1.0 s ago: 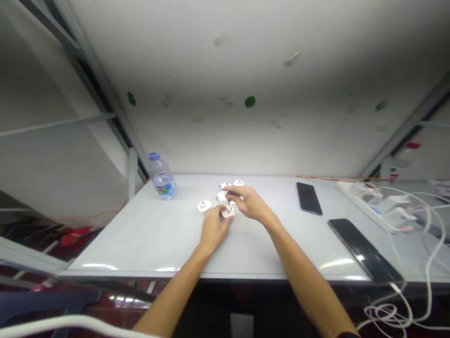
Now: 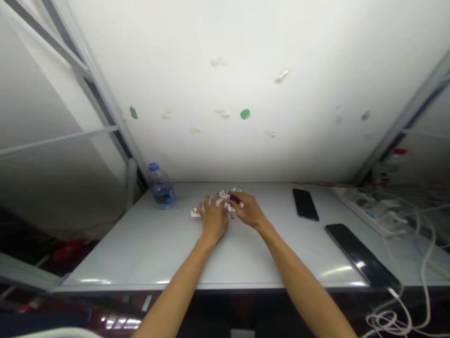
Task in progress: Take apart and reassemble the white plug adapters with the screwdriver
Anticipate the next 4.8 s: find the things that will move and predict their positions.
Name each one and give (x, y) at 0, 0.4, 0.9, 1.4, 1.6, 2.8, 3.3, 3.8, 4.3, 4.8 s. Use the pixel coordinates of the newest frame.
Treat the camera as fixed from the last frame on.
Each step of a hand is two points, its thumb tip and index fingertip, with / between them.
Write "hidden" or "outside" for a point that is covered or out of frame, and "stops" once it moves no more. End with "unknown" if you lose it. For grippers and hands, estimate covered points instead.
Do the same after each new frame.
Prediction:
small screwdriver: (233, 198) (241, 192) (241, 195) stops
left hand: (223, 210)/(227, 202) (229, 216)/(232, 209) (231, 221)/(233, 218) stops
right hand: (228, 201)/(225, 194) (237, 193)/(235, 187) (238, 193)/(235, 187) (237, 195)/(234, 189) stops

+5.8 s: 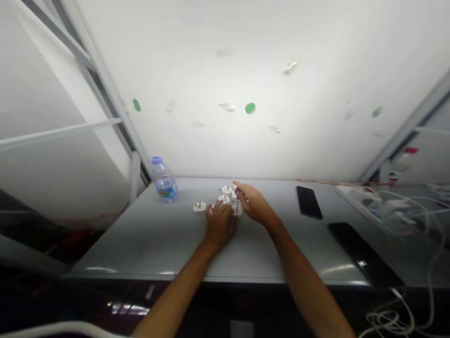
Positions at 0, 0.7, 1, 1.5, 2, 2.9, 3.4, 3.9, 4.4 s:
white plug adapter: (199, 207) (199, 207) (199, 207) (192, 205) stops
white plug adapter: (210, 209) (210, 209) (210, 209) (194, 215) (182, 217) stops
white plug adapter: (237, 210) (236, 210) (235, 211) (216, 216) hidden hidden hidden hidden hidden
left hand: (233, 216)/(234, 213) (236, 217)/(234, 213) (235, 216)/(235, 213) (216, 222)/(216, 218) (215, 205)/(219, 197) (219, 207)/(220, 206) (217, 205)/(219, 206) (217, 205)/(219, 205) (222, 208)/(224, 208)
right hand: (238, 193)/(230, 183) (239, 193)/(231, 185) (238, 195)/(231, 188) (240, 190)/(237, 183) (233, 194)/(231, 189) (234, 197)/(231, 191) (227, 200)/(226, 194) (233, 194)/(232, 189) (239, 189)/(239, 185)

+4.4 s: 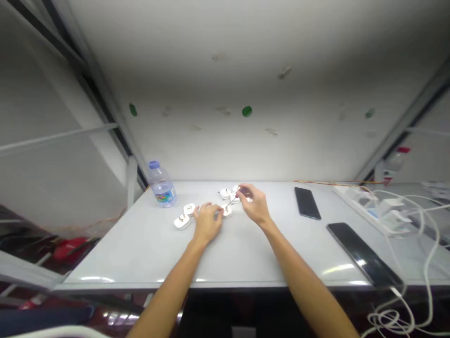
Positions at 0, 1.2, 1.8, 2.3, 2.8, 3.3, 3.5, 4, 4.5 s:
small screwdriver: (240, 193) (240, 194) (236, 196) (228, 195) (228, 195) (228, 196) (230, 196) (233, 195) (263, 185)
white plug adapter: (226, 210) (227, 211) (227, 211) (227, 211) (226, 211) (226, 211) (227, 211) (225, 210) (205, 211)
left hand: (221, 211)/(224, 211) (221, 211)/(224, 211) (222, 211)/(224, 211) (222, 212)/(224, 212) (228, 216)/(224, 212) (228, 216)/(224, 212) (228, 216)/(225, 212) (227, 215)/(224, 212) (207, 216)/(203, 212)
right hand: (238, 192)/(238, 188) (237, 194)/(236, 189) (235, 195)/(231, 188) (229, 192)/(222, 182) (230, 193)/(222, 182) (229, 195)/(221, 186) (230, 195)/(223, 188) (231, 194)/(227, 188) (260, 181)/(259, 176)

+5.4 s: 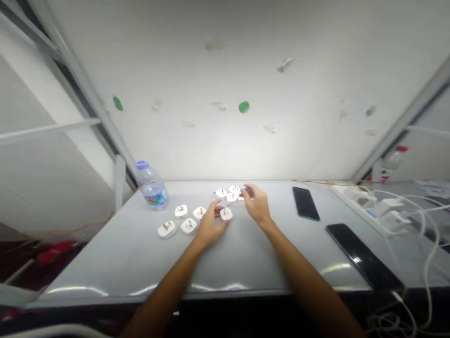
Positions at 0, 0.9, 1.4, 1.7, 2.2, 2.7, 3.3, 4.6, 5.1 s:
small screwdriver: (246, 192) (243, 192) (241, 194) (240, 194) (240, 194) (238, 195) stops
left hand: (229, 220)/(223, 201) (229, 219)/(224, 203) (229, 219)/(224, 203) (229, 219)/(224, 203) (229, 219)/(224, 203) (230, 219)/(224, 204) (230, 220)/(224, 204) (229, 219)/(227, 211) (229, 219)/(227, 210)
right hand: (243, 190)/(242, 186) (241, 189)/(241, 186) (239, 191)/(238, 188) (238, 191)/(238, 188) (238, 193)/(236, 189) (236, 194)/(234, 189) stops

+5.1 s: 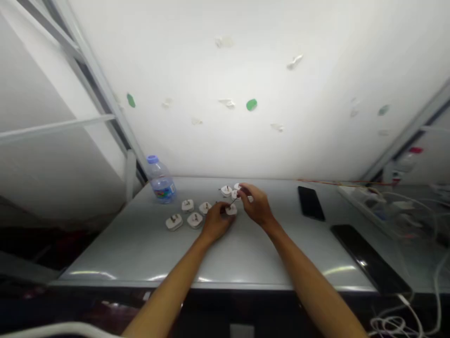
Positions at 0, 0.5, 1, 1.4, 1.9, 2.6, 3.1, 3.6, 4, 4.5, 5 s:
right hand: (240, 192)/(237, 186) (240, 192)/(236, 187) (239, 193)/(235, 187) (239, 193)/(235, 186) (238, 194)/(234, 186) (236, 195)/(230, 188) (232, 192)/(228, 181) (234, 191)/(227, 181) (234, 192)/(227, 183) (236, 193)/(227, 185) (241, 191)/(236, 184)

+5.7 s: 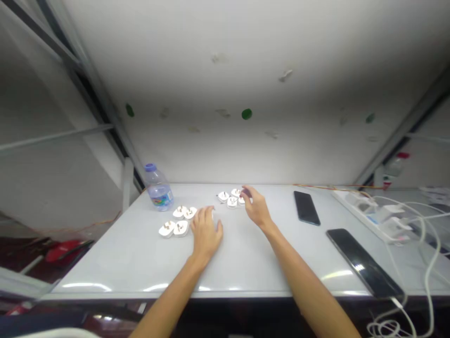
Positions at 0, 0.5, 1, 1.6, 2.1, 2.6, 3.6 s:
small screwdriver: (246, 192) (237, 198) (234, 196) (234, 196) (234, 198) (235, 197) (233, 201)
white plug adapter: (233, 202) (227, 213) (219, 217) stops
left hand: (217, 220)/(214, 207) (231, 217)/(226, 209) (214, 222)/(217, 211) (216, 219)/(214, 210) stops
right hand: (243, 194)/(240, 187) (236, 198)/(234, 192) (231, 197)/(229, 192) (233, 196)/(230, 191) (231, 199)/(229, 193) (233, 198)/(231, 193) (231, 201)/(229, 195)

